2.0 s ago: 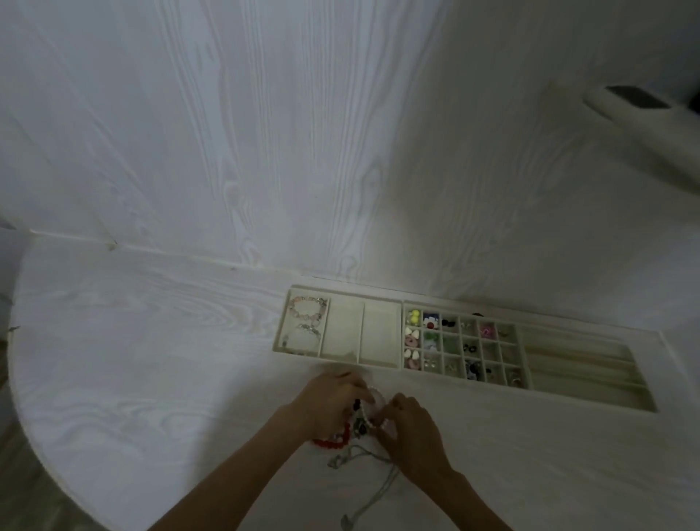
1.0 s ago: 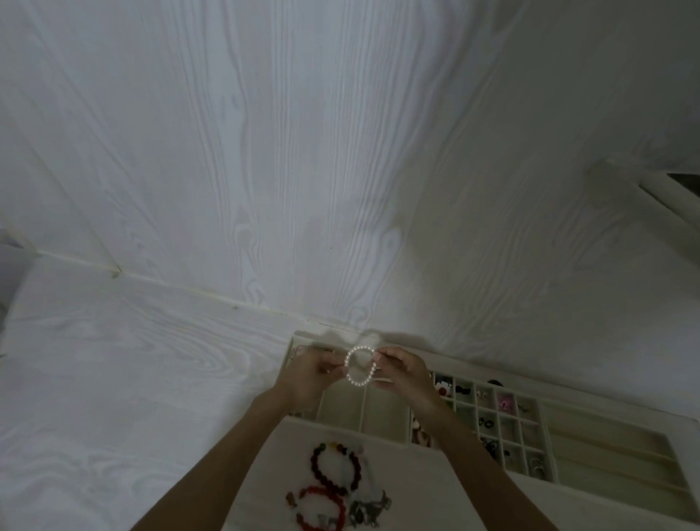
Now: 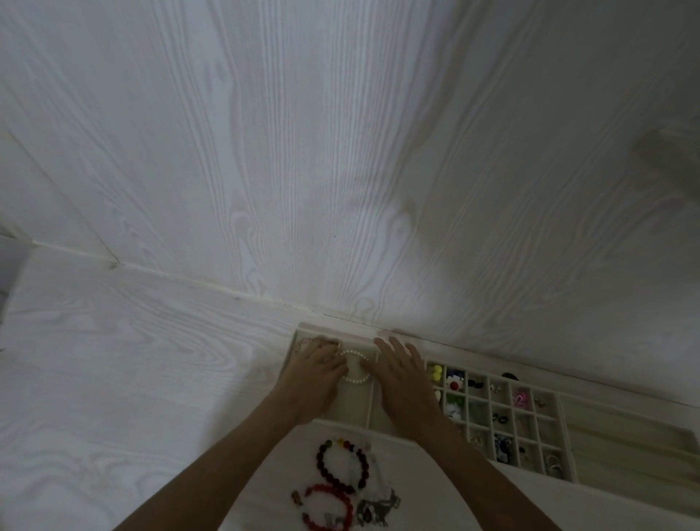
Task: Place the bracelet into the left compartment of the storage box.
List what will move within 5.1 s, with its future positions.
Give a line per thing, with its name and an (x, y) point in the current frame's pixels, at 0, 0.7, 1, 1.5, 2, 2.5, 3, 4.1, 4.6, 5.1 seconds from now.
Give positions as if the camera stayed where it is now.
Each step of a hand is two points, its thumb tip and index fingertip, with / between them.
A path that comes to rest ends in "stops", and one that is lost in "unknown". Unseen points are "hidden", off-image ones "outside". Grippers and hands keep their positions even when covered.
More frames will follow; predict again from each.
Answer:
pale translucent bead bracelet: (374, 472) (374, 472) (374, 472) (374, 472) (376, 483) (365, 400) (354, 398) (352, 400) stops
left hand: (331, 389)/(330, 387) (319, 399)/(341, 382) (326, 420)/(334, 409) (355, 465)/(347, 461) (373, 472)/(372, 468) (351, 387)/(349, 388) (344, 386)/(342, 389) (322, 441)/(331, 437) (326, 428)/(336, 414) (313, 413)/(317, 406)
right hand: (397, 396)/(370, 366) (394, 389)/(365, 367) (416, 442)/(397, 419) (403, 526)/(375, 480) (382, 497)/(390, 440) (375, 395)/(369, 397) (366, 395)/(364, 386) (395, 421)/(368, 399) (394, 432)/(363, 403) (385, 445)/(367, 423)

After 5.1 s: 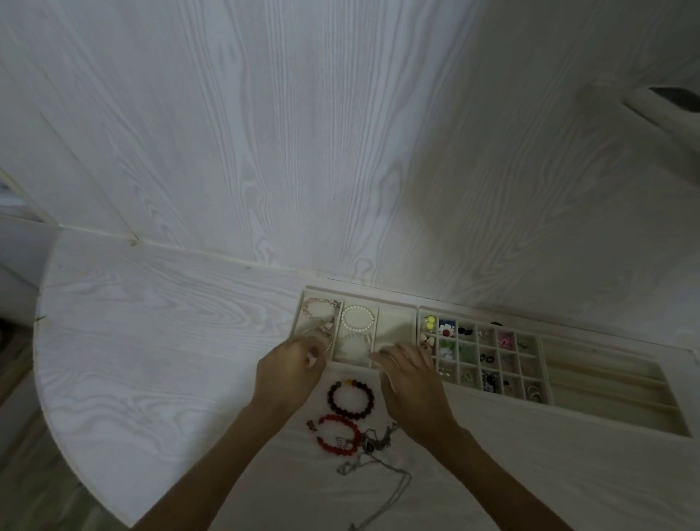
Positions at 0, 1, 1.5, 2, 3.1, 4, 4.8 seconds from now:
dark bead bracelet with colored beads: (350, 399) (368, 381) (399, 321) (396, 326) stops
left hand: (322, 350)/(325, 346) (354, 367)/(347, 368) (385, 312)/(379, 313) (387, 311)/(380, 309) (368, 356)/(378, 342) (364, 360)/(384, 335) (325, 425)/(316, 414)
right hand: (385, 375)/(369, 358) (384, 385)/(389, 381) (415, 317)/(419, 317) (408, 319)/(413, 320) (420, 345)/(411, 322) (414, 355)/(408, 328) (342, 450)/(351, 436)

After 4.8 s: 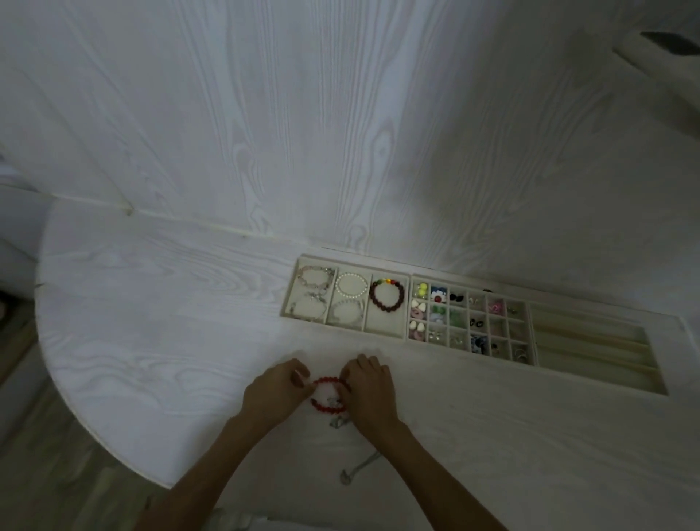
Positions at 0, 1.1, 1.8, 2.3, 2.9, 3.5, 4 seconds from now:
red bead bracelet: (329, 394) (390, 322) stops
left hand: (319, 384)/(310, 374) (371, 308)/(375, 303) (365, 338)/(367, 330) (358, 336)/(359, 327) (368, 336)/(370, 339) (365, 336)/(368, 339) (351, 341)/(367, 325)
right hand: (335, 407)/(343, 394) (402, 313)/(405, 314) (391, 334)/(398, 327) (410, 327)/(403, 322) (411, 344)/(398, 326) (419, 359)/(401, 338) (419, 351)/(401, 327)

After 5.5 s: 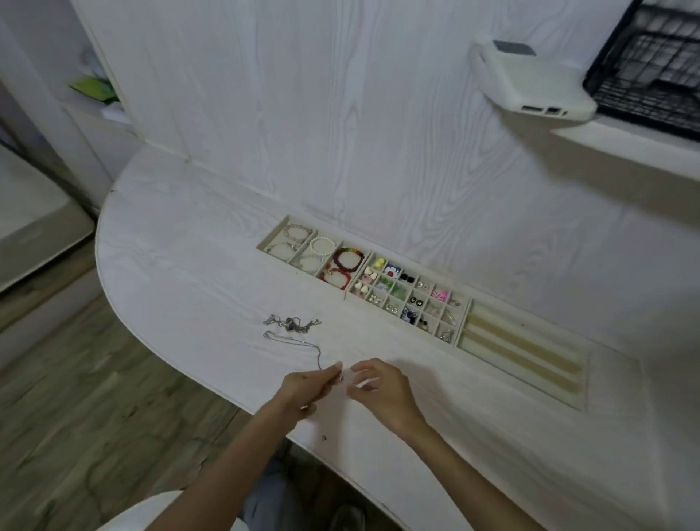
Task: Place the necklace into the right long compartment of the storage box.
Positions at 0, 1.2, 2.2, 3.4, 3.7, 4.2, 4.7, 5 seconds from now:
silver chain necklace with pendant: (317, 353) (450, 332) (578, 309) (537, 327) (524, 329) stops
left hand: (346, 365)/(339, 384) (443, 332)/(442, 337) (522, 299)/(525, 298) (498, 306)/(500, 306) (484, 302)/(482, 304) (478, 299)/(476, 293) (477, 302)/(475, 292) (488, 304)/(498, 301)
right hand: (343, 388)/(348, 370) (512, 326)/(513, 320) (655, 316)/(652, 315) (592, 340)/(594, 340) (569, 342)/(571, 343) (567, 348)/(571, 346) (578, 349)/(576, 345) (605, 400)/(576, 367)

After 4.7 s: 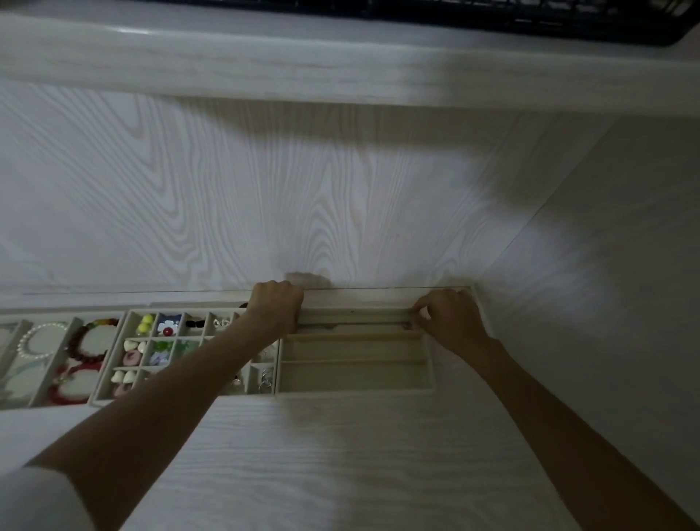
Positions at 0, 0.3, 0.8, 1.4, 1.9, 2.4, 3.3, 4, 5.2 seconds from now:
thin silver chain necklace: outside outside outside outside outside outside outside outside (198, 461)
left hand: (294, 311)/(290, 298) (300, 314)/(315, 300) (292, 329)/(309, 312) (298, 322)/(296, 315) (293, 323)/(293, 317) (203, 357)/(217, 346) outside outside (199, 435)/(216, 425)
right hand: (413, 312)/(411, 306) (455, 351)/(420, 330) (453, 357)/(419, 332) (447, 343)/(424, 322) (440, 346)/(414, 336) (317, 345)/(313, 339) (67, 496)/(5, 488) outside (206, 362)/(196, 392)

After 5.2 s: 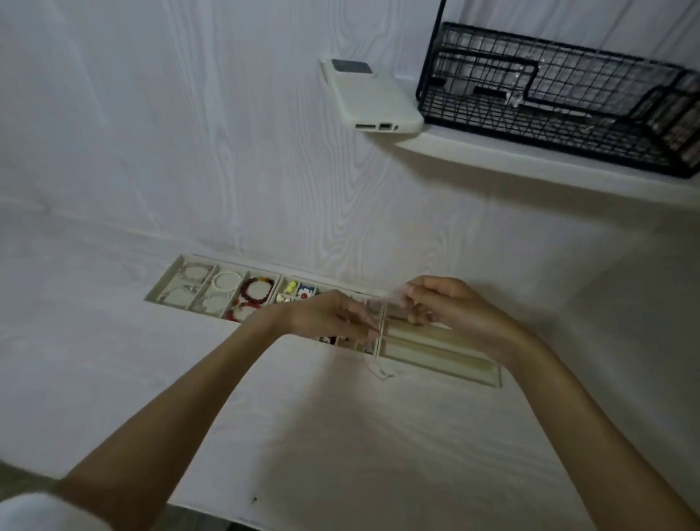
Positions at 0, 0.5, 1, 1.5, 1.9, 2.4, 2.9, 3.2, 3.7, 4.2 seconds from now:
thin silver chain necklace: (380, 345) (454, 303) (476, 305) (458, 327) (448, 332) (443, 338) stops
left hand: (372, 337)/(380, 335) (379, 323)/(384, 325) (409, 322)/(418, 317) (403, 331)/(412, 328) (404, 330)/(396, 325) (394, 327)/(386, 320) (385, 316)/(387, 310) (389, 324)/(384, 314) (392, 334)/(401, 326) (397, 327)/(382, 324)
right hand: (402, 289)/(395, 302) (525, 273)/(521, 281) (538, 289)/(540, 292) (520, 319)/(507, 318) (497, 335)/(492, 338) (488, 350)/(490, 351) (485, 351)/(487, 350) (500, 342)/(488, 339) (511, 392)/(484, 367) (515, 392)/(494, 373)

